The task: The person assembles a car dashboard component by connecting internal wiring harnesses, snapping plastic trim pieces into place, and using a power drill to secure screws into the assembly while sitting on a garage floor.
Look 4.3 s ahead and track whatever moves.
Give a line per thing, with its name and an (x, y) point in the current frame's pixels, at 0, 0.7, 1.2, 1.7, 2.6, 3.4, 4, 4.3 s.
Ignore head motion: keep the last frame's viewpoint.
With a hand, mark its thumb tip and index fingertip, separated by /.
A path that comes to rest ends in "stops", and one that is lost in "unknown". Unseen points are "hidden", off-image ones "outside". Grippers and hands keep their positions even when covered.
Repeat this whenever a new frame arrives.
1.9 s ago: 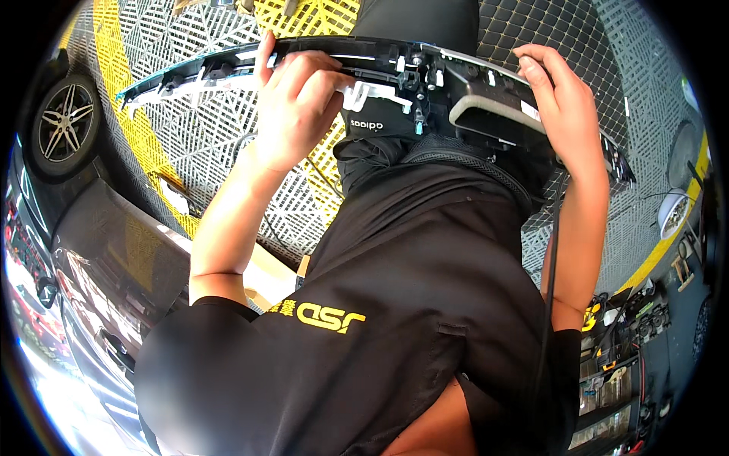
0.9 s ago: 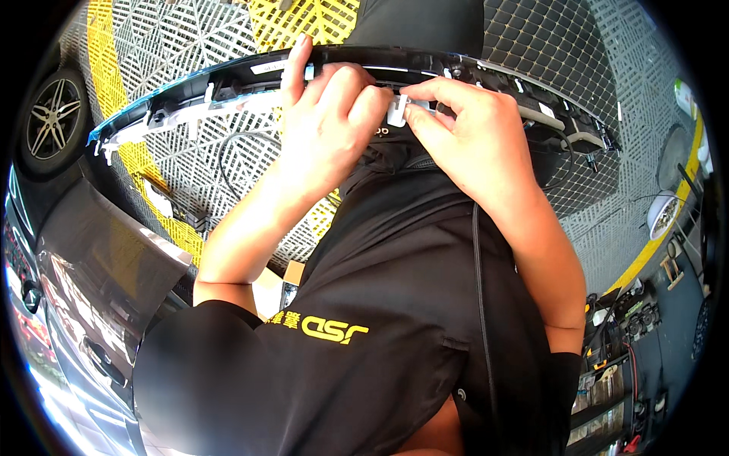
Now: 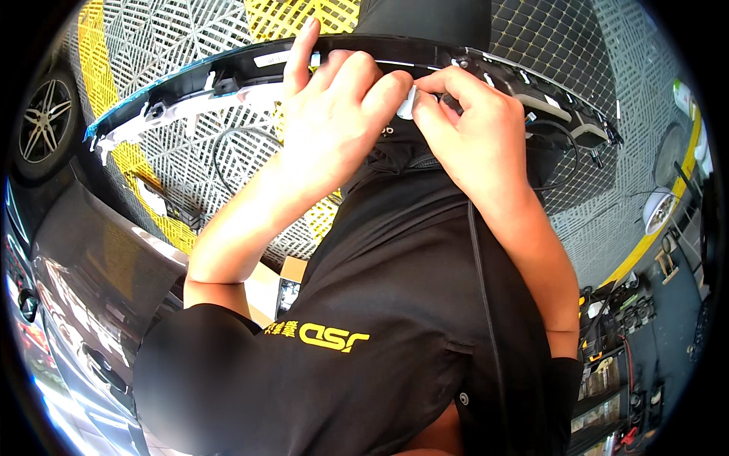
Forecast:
long black dashboard trim panel: (393, 59) (397, 67) (407, 65) (405, 64) (377, 79) (362, 96) (373, 111) (380, 102)
small black module with coloured wires: hidden (470, 101) (492, 119) (473, 109) hidden (439, 173) (443, 186) (448, 189)
left hand: (384, 92)/(400, 79) (349, 95)/(368, 71) (353, 98)/(375, 73) (365, 96)/(387, 81) (356, 103)/(364, 95) (373, 197)/(359, 189) (391, 115)/(400, 105) (418, 104)/(411, 100)
right hand: (420, 93)/(424, 89) (478, 117)/(484, 87) (490, 139)/(491, 102) (470, 127)/(470, 95) (423, 170)/(388, 113) (457, 167)/(426, 102) (467, 182)/(434, 120) (471, 186)/(445, 123)

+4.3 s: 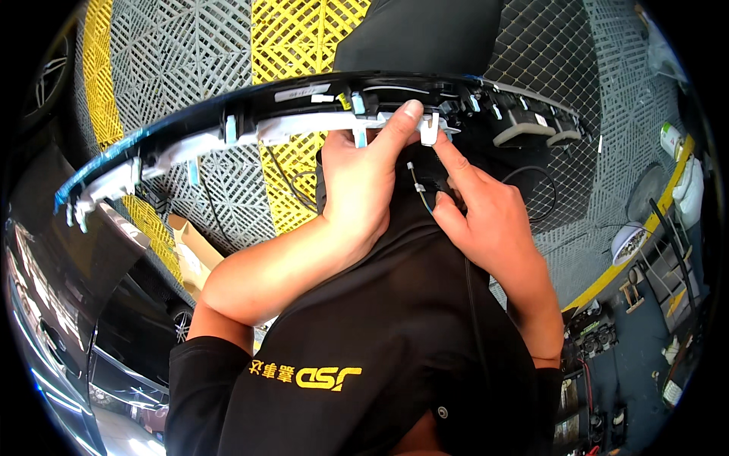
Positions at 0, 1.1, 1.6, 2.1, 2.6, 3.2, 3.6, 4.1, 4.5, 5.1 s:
long black dashboard trim panel: (370, 98) (374, 124) (372, 124) (374, 125) (370, 125) (404, 119) (405, 120) (413, 119) (367, 215) (406, 121)
small black module with coloured wires: (426, 196) (418, 210) (419, 209) (416, 213) (412, 215) (405, 213) (406, 216) (410, 217) (454, 208) (485, 158)
left hand: (409, 104)/(401, 101) (400, 140)/(391, 123) (395, 138)/(387, 119) (397, 140)/(393, 124) (373, 194)/(350, 154) (367, 127)/(382, 121) (359, 135)/(385, 126) (372, 159)/(394, 142) (424, 172)/(418, 150) (460, 91)/(442, 91)
right hand: (450, 196)/(433, 128) (433, 213)/(421, 160) (442, 205)/(424, 159) (430, 197)/(418, 153) (430, 198)/(411, 155) (430, 198)/(405, 157) (429, 199)/(398, 163) (436, 199)/(402, 165) (466, 182)/(452, 157) (489, 125)/(478, 99)

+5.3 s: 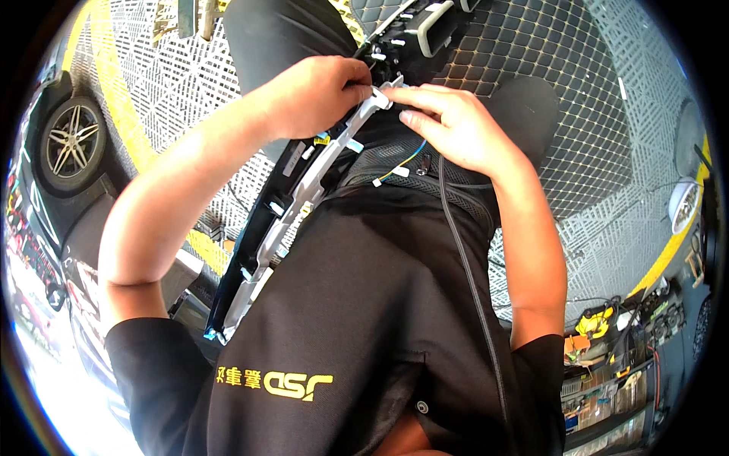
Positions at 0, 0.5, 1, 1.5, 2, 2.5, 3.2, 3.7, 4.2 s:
long black dashboard trim panel: (328, 142) (332, 173) (330, 166) (332, 155) (338, 151) (338, 148) (342, 148) (342, 168) (336, 174)
small black module with coloured wires: (420, 148) (423, 156) (401, 135) (407, 139) (437, 142) (420, 107) (405, 79) (398, 101) (388, 102)
left hand: (370, 89)/(365, 84) (377, 109)/(365, 99) (377, 102)/(367, 93) (362, 120)/(372, 98) (369, 117)/(369, 101) (377, 117)/(371, 101) (378, 116)/(375, 92) (373, 127)/(368, 109) (364, 129)/(363, 115)
right hand: (408, 114)/(388, 91) (414, 117)/(398, 98) (389, 100)/(384, 101) (389, 107)/(383, 108) (417, 91)/(401, 66) (427, 115)/(409, 90) (408, 92)/(399, 72) (399, 105)/(393, 91) (395, 108)/(386, 94)

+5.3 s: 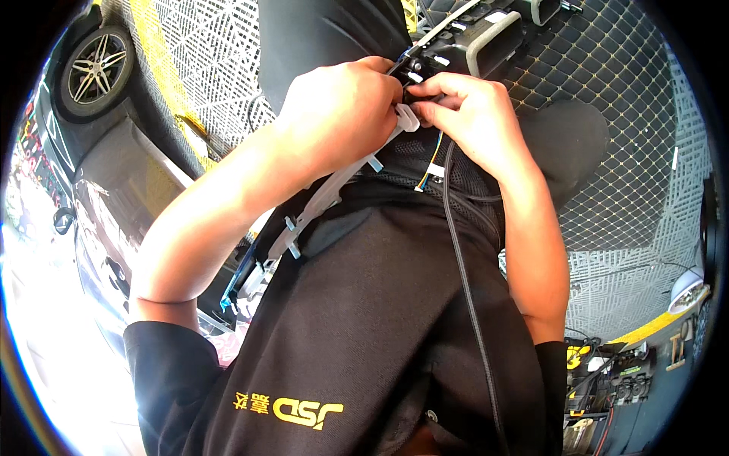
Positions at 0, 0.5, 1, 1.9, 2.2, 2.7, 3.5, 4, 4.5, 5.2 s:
long black dashboard trim panel: (347, 173) (408, 85) (413, 82) (414, 75) (413, 73) (411, 72) (362, 123) (358, 132) (342, 112) (359, 106)
small black module with coloured wires: (417, 98) (419, 104) (426, 109) (429, 106) (429, 107) (427, 111) (432, 144) (431, 143) (421, 115) (442, 127)
left hand: (391, 107)/(387, 102) (390, 110)/(381, 90) (389, 113)/(381, 97) (392, 110)/(381, 88) (391, 108)/(380, 88) (390, 108)/(381, 88) (350, 133)/(355, 107) (358, 165)/(371, 136) (329, 137)/(353, 124) (347, 150)/(348, 114)
right hand: (421, 109)/(415, 91) (424, 116)/(414, 96) (424, 120)/(414, 105) (426, 113)/(414, 99) (427, 114)/(413, 100) (427, 113)/(410, 100) (431, 117)/(415, 88) (425, 111)/(406, 89) (432, 99)/(424, 64) (487, 129)/(487, 101)

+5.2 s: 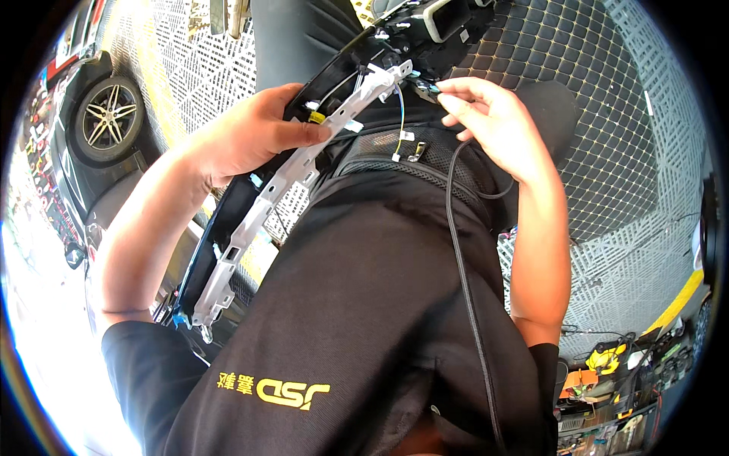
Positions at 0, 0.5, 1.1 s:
long black dashboard trim panel: (333, 100) (340, 119) (336, 126)
left hand: (326, 131)/(327, 113) (291, 175)/(312, 116) (283, 195)/(304, 123)
right hand: (444, 103)/(441, 85) (406, 111)/(396, 87) (420, 100)/(397, 83)

